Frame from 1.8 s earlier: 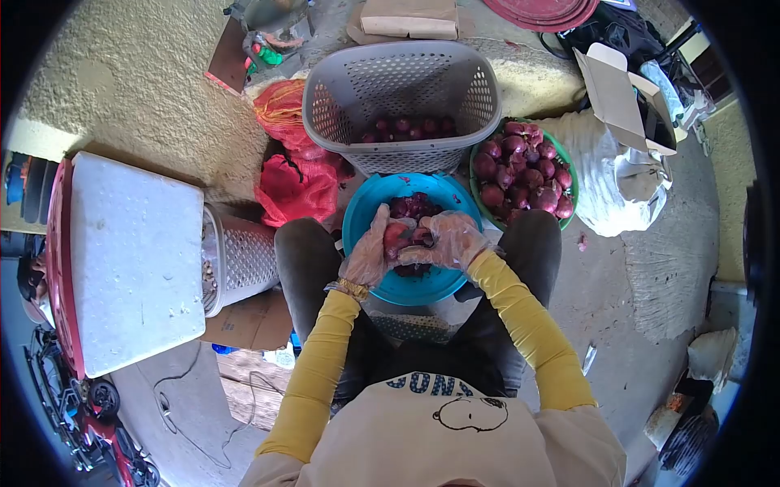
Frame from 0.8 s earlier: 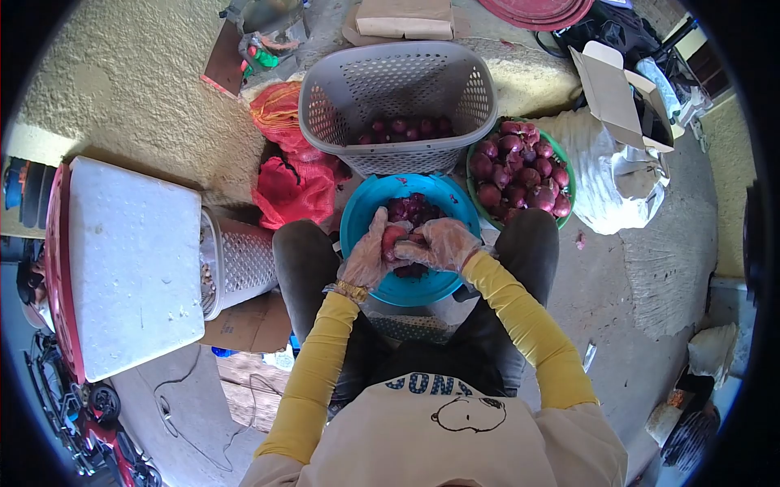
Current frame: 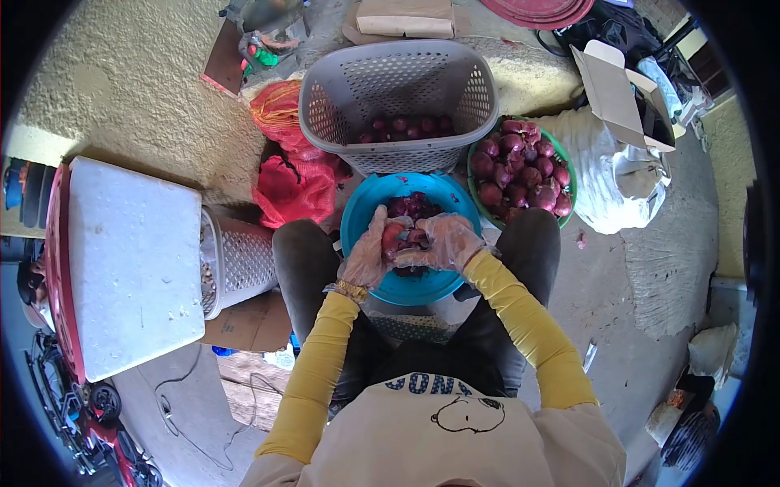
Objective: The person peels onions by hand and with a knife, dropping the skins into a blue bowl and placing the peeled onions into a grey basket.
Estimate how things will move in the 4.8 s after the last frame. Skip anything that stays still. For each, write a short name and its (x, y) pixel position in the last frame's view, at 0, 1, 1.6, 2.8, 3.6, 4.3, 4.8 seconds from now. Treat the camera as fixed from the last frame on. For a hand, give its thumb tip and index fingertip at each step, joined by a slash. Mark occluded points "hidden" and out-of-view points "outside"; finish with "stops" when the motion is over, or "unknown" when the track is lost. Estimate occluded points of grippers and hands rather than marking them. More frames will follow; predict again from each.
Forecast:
red onion: (394, 240) (396, 241) (368, 226) (388, 236) (383, 232) (378, 230) (372, 223)
small knife: (413, 237) (417, 248) (420, 253) (413, 222) (422, 220) (429, 215) (433, 214)
left hand: (377, 208)/(406, 221) (388, 217)/(401, 224) (341, 205)/(372, 211) (376, 214)/(389, 217) (363, 214)/(375, 214) (387, 222)/(382, 214) (372, 213)/(367, 202)
right hand: (400, 266)/(421, 236) (405, 273)/(422, 255) (410, 277)/(429, 258) (405, 235)/(405, 226) (413, 225)/(417, 217) (417, 226)/(420, 213) (416, 215)/(422, 219)

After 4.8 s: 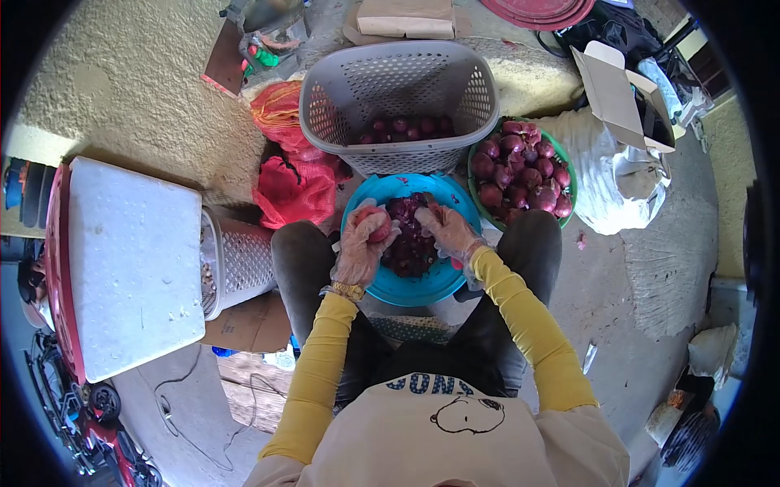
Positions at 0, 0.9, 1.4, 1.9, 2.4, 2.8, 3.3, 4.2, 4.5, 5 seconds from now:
red onion: (374, 224) (393, 242) (395, 242) (394, 242) (391, 240) (385, 234) (372, 226) (374, 227) (380, 227) (386, 229)
small knife: (435, 215) (415, 234) (416, 239) (414, 243) (413, 255) (419, 267) (426, 243) (423, 235) (417, 224) (409, 226)
left hand: (374, 215)/(369, 203) (382, 212)/(403, 220) (384, 212)/(406, 221) (384, 215)/(404, 221) (376, 212)/(395, 215) (370, 209)/(390, 216) (347, 206)/(370, 205) (357, 208)/(372, 204) (363, 208)/(376, 202) (369, 208)/(384, 199)
right hand: (418, 217)/(424, 221) (403, 264)/(425, 234) (402, 266)/(422, 237) (402, 262)/(414, 239) (405, 277)/(410, 256) (407, 288)/(420, 267) (410, 257)/(433, 240) (411, 259)/(436, 235) (401, 243)/(420, 226) (394, 249)/(413, 235)

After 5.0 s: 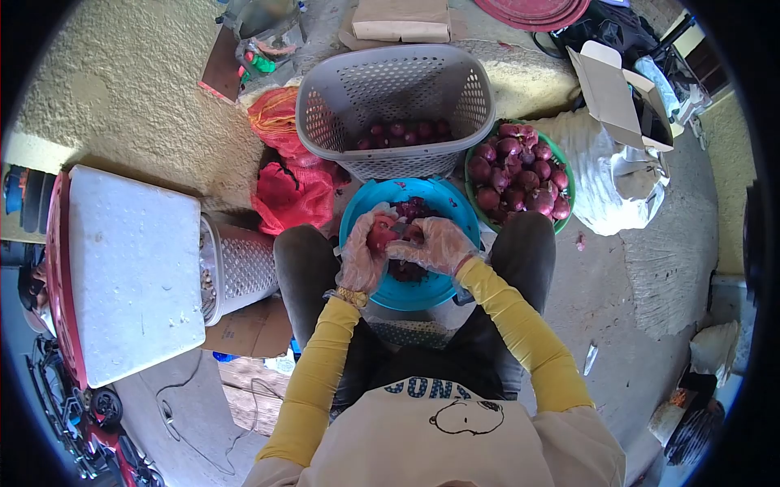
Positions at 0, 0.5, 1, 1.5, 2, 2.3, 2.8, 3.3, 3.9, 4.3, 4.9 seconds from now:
right hand: (390, 255)/(410, 240) (390, 250)/(409, 243) (391, 245)/(405, 248) (392, 250)/(407, 237) (391, 249)/(414, 241) (391, 249)/(413, 241) (393, 245)/(411, 243) (392, 250)/(413, 234) (392, 246)/(412, 232) (395, 239)/(414, 237) (398, 238)/(414, 245)

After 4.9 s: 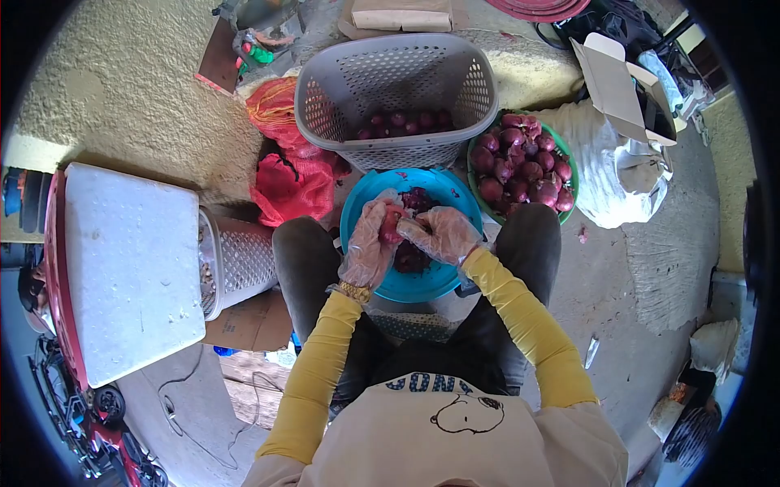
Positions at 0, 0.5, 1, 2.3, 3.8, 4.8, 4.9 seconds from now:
red onion: (390, 225) (387, 223) (390, 225) (371, 224) (369, 217) (388, 229) (389, 230)
small knife: (413, 219) (414, 224) (412, 222) (419, 247) (421, 237) (414, 228) (415, 229)
left hand: (376, 205)/(387, 200) (366, 201)/(383, 196) (371, 203)/(389, 197) (342, 202)/(364, 200) (352, 203)/(367, 204) (365, 202)/(390, 206) (367, 201)/(391, 206)
right hand: (401, 230)/(417, 237) (397, 248)/(421, 225) (400, 244)/(421, 225) (405, 270)/(426, 247) (407, 253)/(427, 238) (399, 253)/(425, 230) (399, 255)/(423, 231)

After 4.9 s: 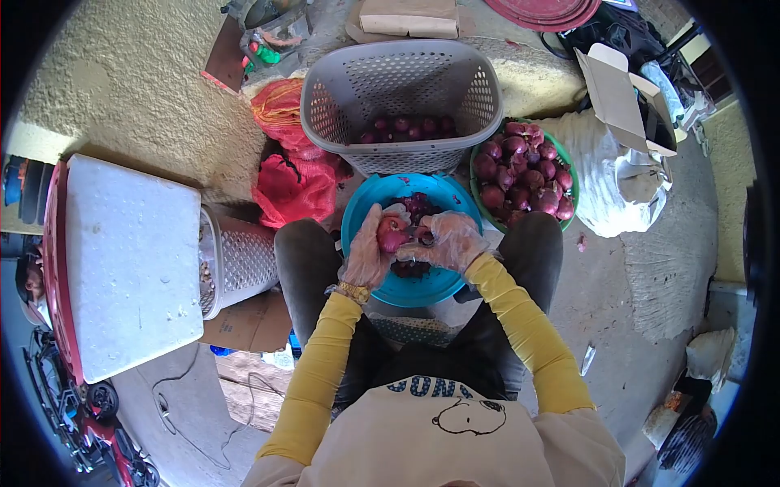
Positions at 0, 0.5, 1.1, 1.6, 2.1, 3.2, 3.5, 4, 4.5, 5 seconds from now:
red onion: (392, 234) (392, 235) (390, 234) (393, 236) (387, 232) (396, 233) (390, 233) (377, 229) stops
small knife: (418, 234) (416, 235) (419, 237) (417, 238) (416, 249) (420, 234) (416, 248) (424, 250) (430, 248) (429, 243)
left hand: (371, 205)/(395, 210) (373, 206)/(398, 212) (366, 206)/(394, 211) (372, 206)/(400, 213) (365, 205)/(392, 213) (380, 207)/(396, 210) (370, 205)/(387, 207) (353, 207)/(377, 210) (355, 208)/(373, 204) (352, 210)/(371, 209)
right hand: (402, 259)/(426, 236) (402, 257)/(423, 236) (403, 259)/(424, 237) (402, 255)/(425, 240) (406, 272)/(418, 249) (405, 247)/(421, 236) (403, 264)/(418, 249) (409, 264)/(429, 250) (412, 267)/(439, 248) (410, 257)/(439, 242)

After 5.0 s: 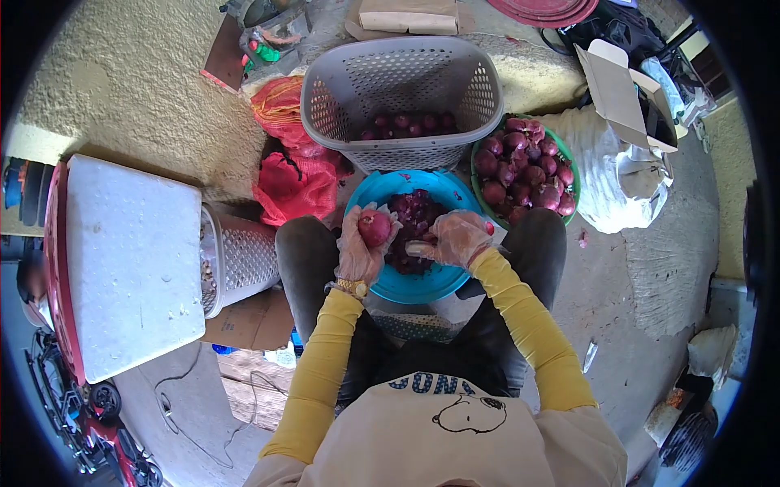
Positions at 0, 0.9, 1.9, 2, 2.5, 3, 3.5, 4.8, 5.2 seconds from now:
red onion: (374, 228) (385, 225) (393, 229) (394, 229) (383, 224) (390, 222) (397, 229) stops
small knife: (430, 239) (415, 221) (418, 223) (417, 224) (419, 242) (420, 224) stops
left hand: (353, 207)/(372, 205) (368, 207)/(386, 199) (374, 206)/(390, 203) (376, 205)/(392, 202) (363, 202)/(383, 197) (368, 203)/(387, 200) (374, 200)/(406, 207) stops
right hand: (412, 253)/(441, 238) (398, 247)/(421, 229) (401, 234)/(421, 241) (400, 238)/(422, 244) (407, 264)/(429, 249) (405, 259)/(428, 218) (405, 255)/(423, 220) (407, 256)/(429, 227) (405, 251)/(419, 228)

